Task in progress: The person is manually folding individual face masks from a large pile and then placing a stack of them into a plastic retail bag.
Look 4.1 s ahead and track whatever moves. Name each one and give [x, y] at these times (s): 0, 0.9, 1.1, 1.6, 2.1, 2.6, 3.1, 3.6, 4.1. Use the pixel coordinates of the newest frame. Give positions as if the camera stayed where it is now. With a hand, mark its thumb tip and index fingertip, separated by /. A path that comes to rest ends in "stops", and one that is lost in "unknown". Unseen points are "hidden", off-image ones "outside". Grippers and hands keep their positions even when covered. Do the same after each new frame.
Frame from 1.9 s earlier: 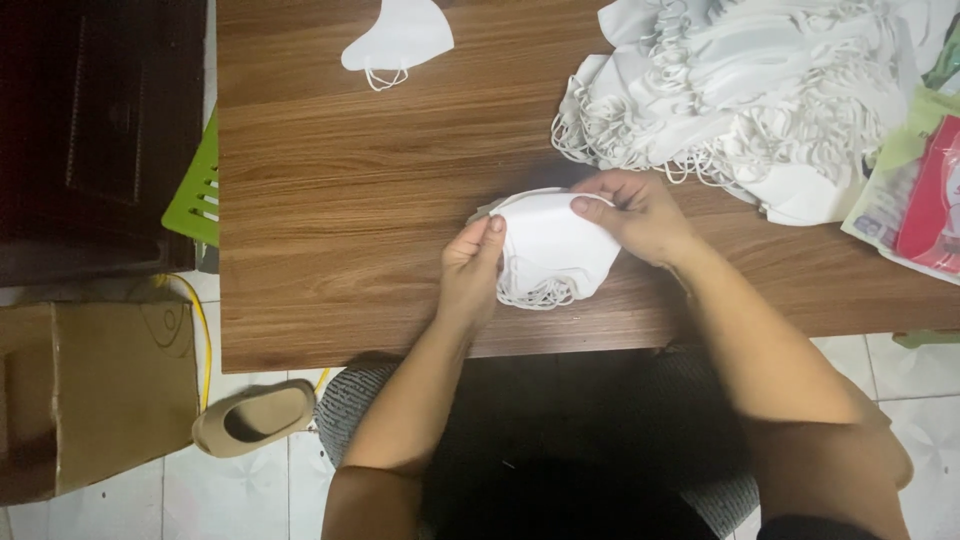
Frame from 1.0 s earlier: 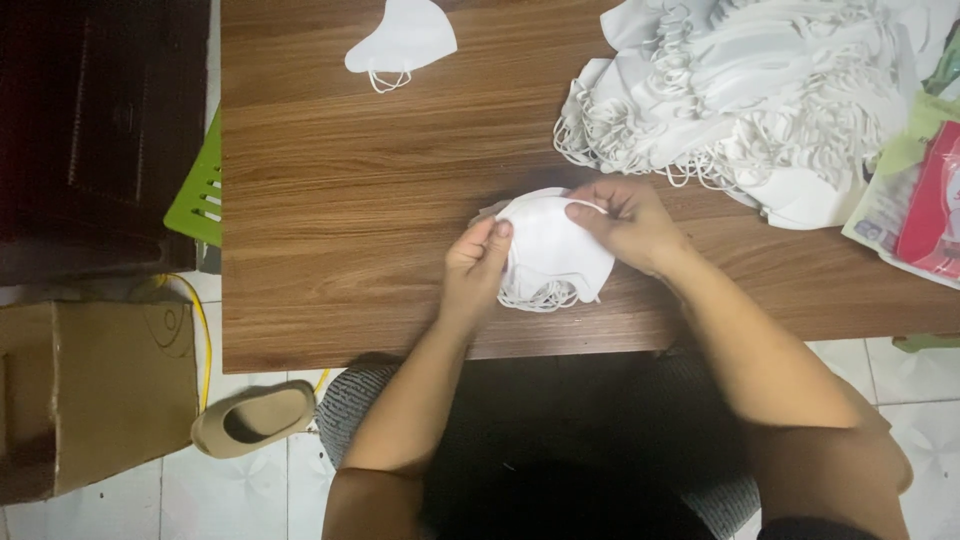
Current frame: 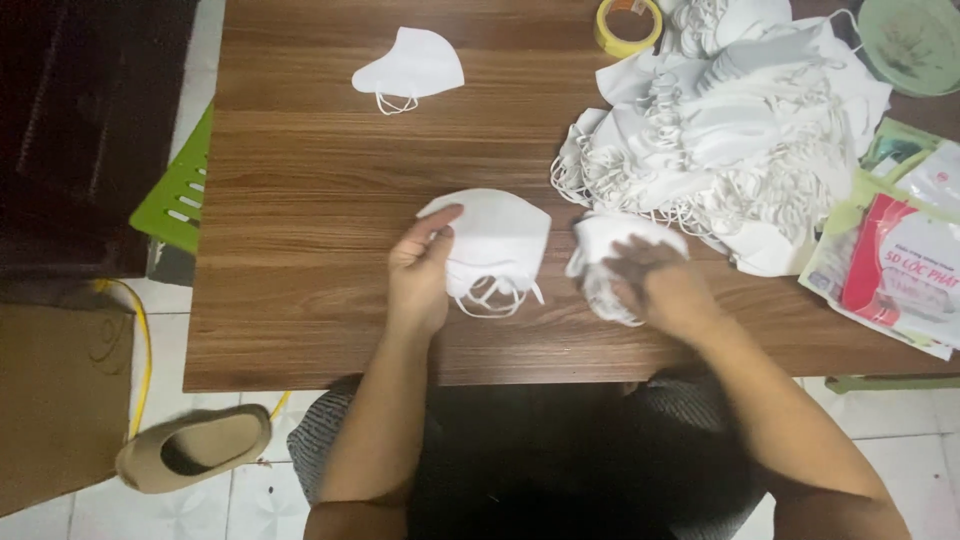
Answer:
hand-sorted stack of white masks: [492, 245] [522, 259] [514, 247] [547, 271] [520, 244] [551, 227] [544, 219] [551, 235] [582, 259]
small pile of white masks: [627, 264] [655, 257] stops
single white face mask: hidden [646, 245] [650, 239] [558, 281] hidden hidden hidden hidden hidden
single white face mask: hidden hidden hidden hidden hidden [647, 234] [641, 224] [610, 247] [597, 263]
left hand: [443, 230]/[447, 207] [509, 247]/[512, 230] [508, 238]/[510, 225] [538, 247]/[536, 238] [496, 220]/[486, 219] [514, 200]/[516, 200] [507, 199]/[507, 198] [538, 213]/[539, 213] [568, 230]/[568, 228]
right hand: [612, 287]/[609, 265] [645, 251]/[657, 217] [658, 230]/[658, 209] [562, 260]/[566, 247] [632, 243]/[652, 202] [637, 245]/[657, 198] [651, 215]/[657, 190] [623, 232]/[624, 222] [603, 244]/[606, 236]

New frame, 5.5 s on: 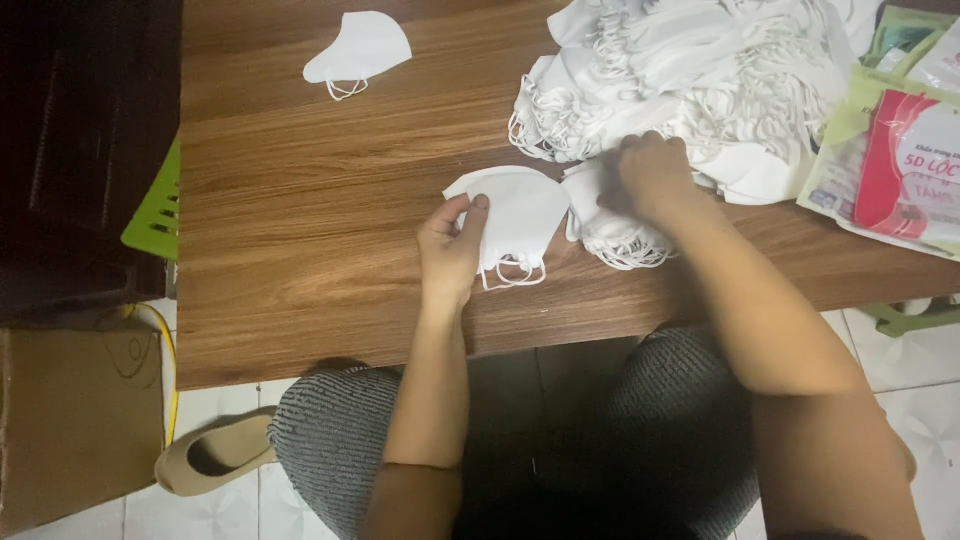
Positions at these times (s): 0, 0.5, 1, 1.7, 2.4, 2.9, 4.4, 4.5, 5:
hand-sorted stack of white masks: [514, 218] [516, 216] [509, 217] [541, 235] [516, 217] [511, 217] [543, 241] [544, 241] [511, 215]
single white face mask: [612, 195] [613, 197] [584, 221] [556, 238] hidden hidden hidden hidden hidden
single white face mask: hidden hidden hidden hidden [618, 197] [614, 198] [580, 241] [581, 241] [607, 221]
left hand: [479, 201]/[483, 198] [482, 200]/[486, 197] [493, 204]/[494, 198] [518, 214]/[517, 211] [496, 208]/[494, 200] [493, 206]/[489, 200] [529, 217]/[529, 211] [538, 222]/[529, 214] [487, 205]/[483, 200]
right hand: [609, 199]/[609, 166] [613, 197]/[614, 172] [594, 205]/[586, 195] [555, 220]/[554, 211] [609, 206]/[621, 160] [618, 201]/[619, 161] [568, 231]/[567, 221] [563, 233]/[562, 221] [608, 217]/[616, 173]

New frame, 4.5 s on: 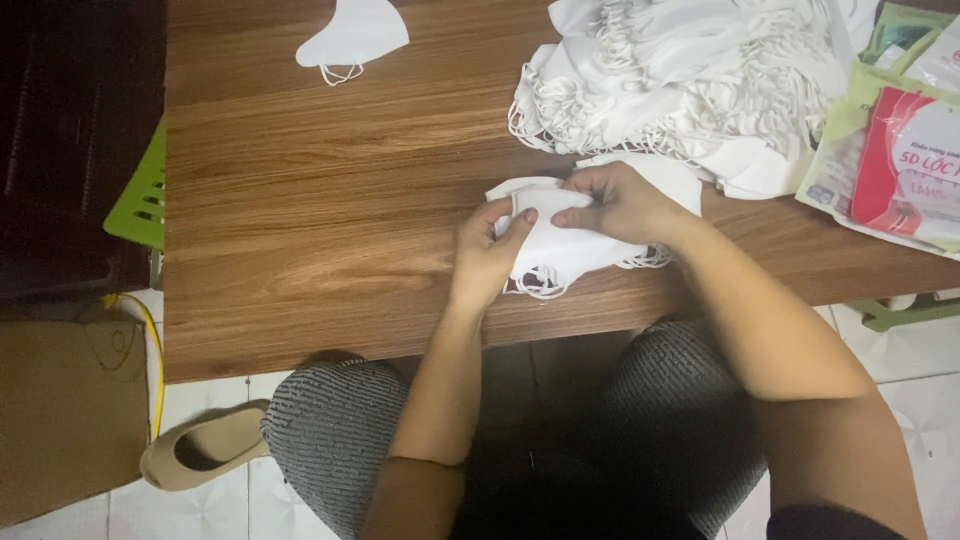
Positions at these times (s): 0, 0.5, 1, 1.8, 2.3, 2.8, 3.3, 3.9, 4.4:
hand-sorted stack of white masks: [540, 234] [507, 208] [490, 203] [541, 231] [494, 205] stops
single white face mask: [578, 234] [602, 215] [592, 222] [556, 236] hidden hidden hidden hidden hidden
left hand: [535, 215]/[525, 207] [483, 198]/[479, 192] [462, 191]/[460, 185] [517, 210]/[512, 201] [464, 194]/[462, 188] stops
right hand: [560, 227]/[558, 214] [604, 210]/[612, 167] [602, 207]/[599, 188] [554, 213]/[553, 201] [619, 190]/[624, 150] [615, 197]/[618, 148] [623, 192]/[631, 155] [622, 193]/[613, 157] [627, 170]/[625, 151]

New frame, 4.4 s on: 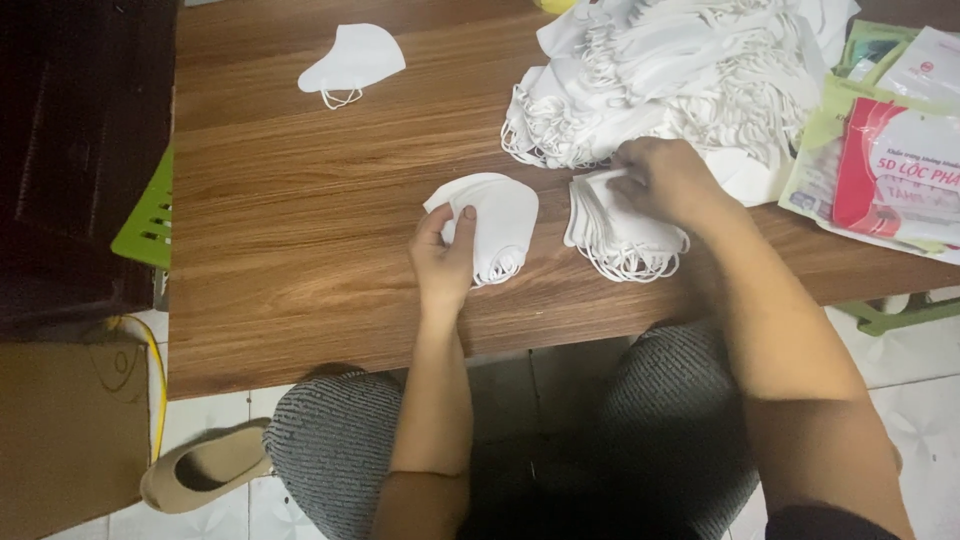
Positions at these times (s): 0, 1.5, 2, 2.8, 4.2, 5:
hand-sorted stack of white masks: [492, 224] [485, 225] [506, 253] [502, 222] [514, 251] [509, 244]
left hand: [468, 209]/[467, 203] [449, 209]/[446, 206] [469, 213]/[448, 186] [441, 206]/[460, 189] [471, 207]/[478, 207] [464, 193]/[483, 200]
right hand: [621, 184]/[619, 165] [568, 237]/[568, 208] [527, 255]/[510, 214] [524, 255]/[531, 236] [522, 238]/[521, 170] [549, 208]/[533, 184]

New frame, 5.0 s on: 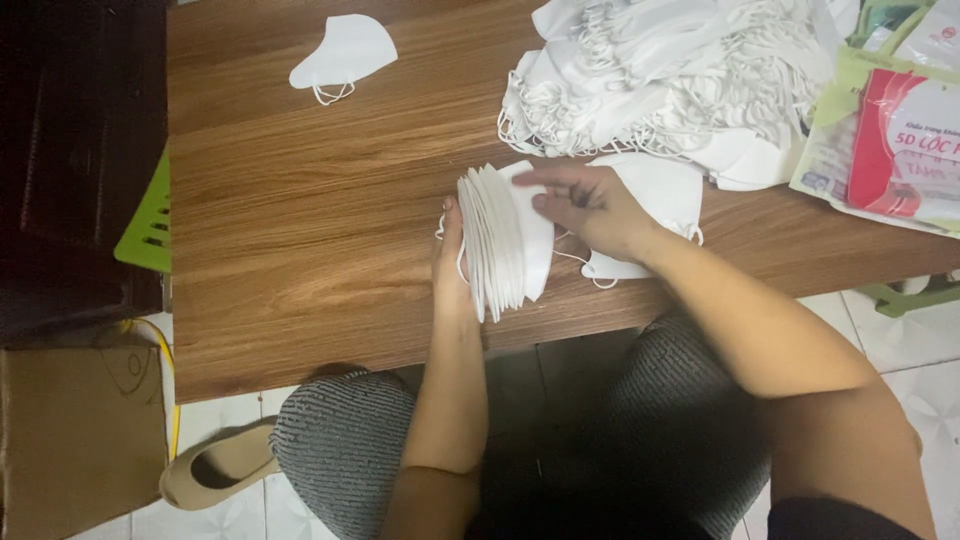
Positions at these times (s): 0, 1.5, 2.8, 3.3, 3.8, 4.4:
right hand: [542, 202]/[524, 178] [530, 216]/[513, 192] [527, 214]/[513, 191] [523, 224]/[507, 186] [521, 231]/[510, 194] [521, 230]/[508, 196]

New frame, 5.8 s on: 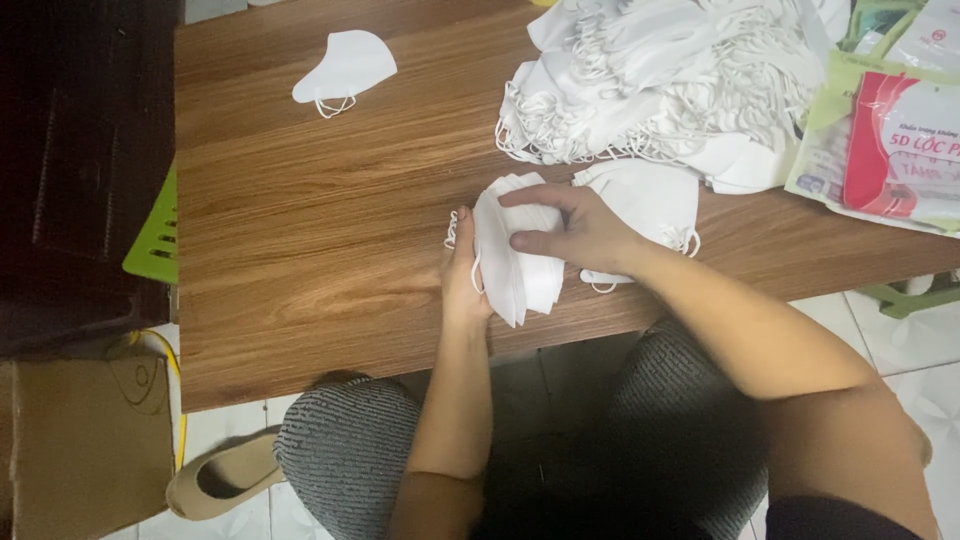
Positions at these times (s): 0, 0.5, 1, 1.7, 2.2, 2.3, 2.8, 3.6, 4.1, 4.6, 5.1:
hand-sorted stack of white masks: [516, 247] [519, 249] [515, 251] [504, 216] [509, 219] [511, 220] [517, 228] [518, 220] [423, 201] [409, 207] [402, 206]
red and white plastic retail bag: [906, 147] [906, 147] [906, 147] [906, 147] [906, 147] [906, 147] [906, 147] [906, 147] [906, 147] [950, 150] [957, 136]
left hand: [467, 214]/[483, 214] [469, 217]/[483, 215] [481, 211]/[476, 209] [513, 252]/[483, 221] [524, 250]/[485, 214] [519, 250]/[490, 219] [512, 249]/[493, 217] [512, 248]/[505, 232] [460, 223]/[450, 202] [440, 222]/[448, 205] [433, 219]/[442, 202]
right hand: [520, 244]/[505, 205] [529, 224]/[506, 187] [523, 248]/[521, 156] [539, 234]/[539, 196] [542, 246]/[535, 207] [526, 243]/[533, 203] [527, 232]/[535, 206] [530, 227]/[538, 199] [678, 114]/[670, 80] [847, 202]/[882, 174] [853, 194]/[903, 171]

